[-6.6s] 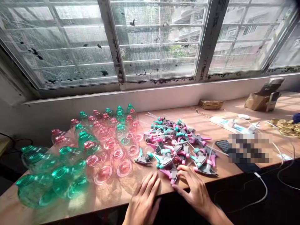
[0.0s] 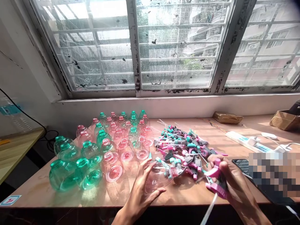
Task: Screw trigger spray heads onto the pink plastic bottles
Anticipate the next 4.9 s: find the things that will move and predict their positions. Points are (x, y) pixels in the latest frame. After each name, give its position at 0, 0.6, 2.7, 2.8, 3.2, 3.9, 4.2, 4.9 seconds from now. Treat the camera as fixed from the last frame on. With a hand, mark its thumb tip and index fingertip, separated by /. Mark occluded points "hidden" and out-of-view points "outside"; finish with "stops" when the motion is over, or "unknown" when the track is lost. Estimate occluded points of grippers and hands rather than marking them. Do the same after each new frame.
translucent pink plastic bottle: (157, 177) (156, 180) (160, 187) (159, 185) (159, 187) (160, 185) (160, 184) (163, 185)
pink and grey trigger spray head: (218, 180) (214, 173) (190, 187) (190, 186) (191, 186) (192, 181) (193, 181) (196, 181)
right hand: (218, 161)/(211, 164) (224, 156)/(222, 160) (178, 189)/(177, 184) (178, 189)/(177, 184) (177, 188)/(176, 182) (179, 184)/(182, 196) (180, 185)/(185, 200) (183, 181)/(183, 192)

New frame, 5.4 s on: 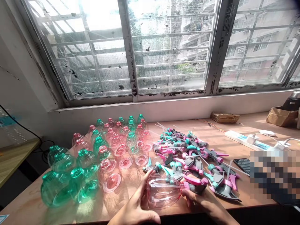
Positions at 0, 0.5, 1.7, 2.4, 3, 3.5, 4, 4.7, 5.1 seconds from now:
left hand: (157, 221)/(152, 171) (153, 206)/(152, 172) (150, 195)/(152, 171) (152, 202)/(154, 173) (156, 222)/(156, 174) outside/(155, 173) (156, 213)/(154, 173) (156, 213)/(156, 174) (154, 206)/(155, 172)
right hand: (184, 188)/(190, 203) (183, 185)/(184, 197) (184, 191)/(188, 202) (184, 190)/(185, 197) (184, 189)/(189, 203) (184, 188)/(185, 199) (184, 186)/(187, 198) unknown

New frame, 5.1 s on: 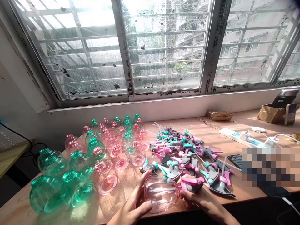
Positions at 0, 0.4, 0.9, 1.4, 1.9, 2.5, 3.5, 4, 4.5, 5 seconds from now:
left hand: (151, 207)/(152, 172) (155, 222)/(152, 173) (154, 214)/(153, 173) (152, 208)/(152, 172) (154, 217)/(154, 174) (153, 214)/(154, 175) (151, 202)/(152, 176) (154, 214)/(153, 174) (151, 208)/(150, 172) (150, 210)/(150, 171)
right hand: (181, 190)/(183, 198) (181, 189)/(184, 201) (181, 187)/(183, 198) (181, 188)/(183, 199) (181, 187)/(185, 200) (181, 187)/(184, 200) (179, 189)/(183, 195) (181, 186)/(183, 196) (180, 189)/(181, 191) (181, 191)/(181, 192)

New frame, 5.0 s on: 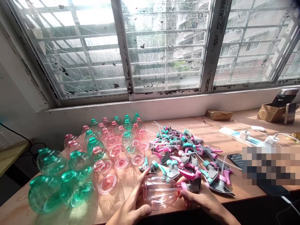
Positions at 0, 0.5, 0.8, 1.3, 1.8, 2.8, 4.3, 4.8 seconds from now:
left hand: (150, 209)/(149, 171) (154, 219)/(150, 172) (149, 202)/(149, 172) (152, 216)/(150, 172) (153, 219)/(151, 174) (152, 214)/(149, 172) (150, 208)/(146, 170) (151, 208)/(144, 170)
right hand: (180, 190)/(180, 191) (180, 188)/(181, 194) (180, 191)/(183, 198) (181, 189)/(181, 192) (180, 188)/(180, 192) (180, 189)/(181, 194) (181, 187)/(181, 194) (181, 187)/(179, 188)

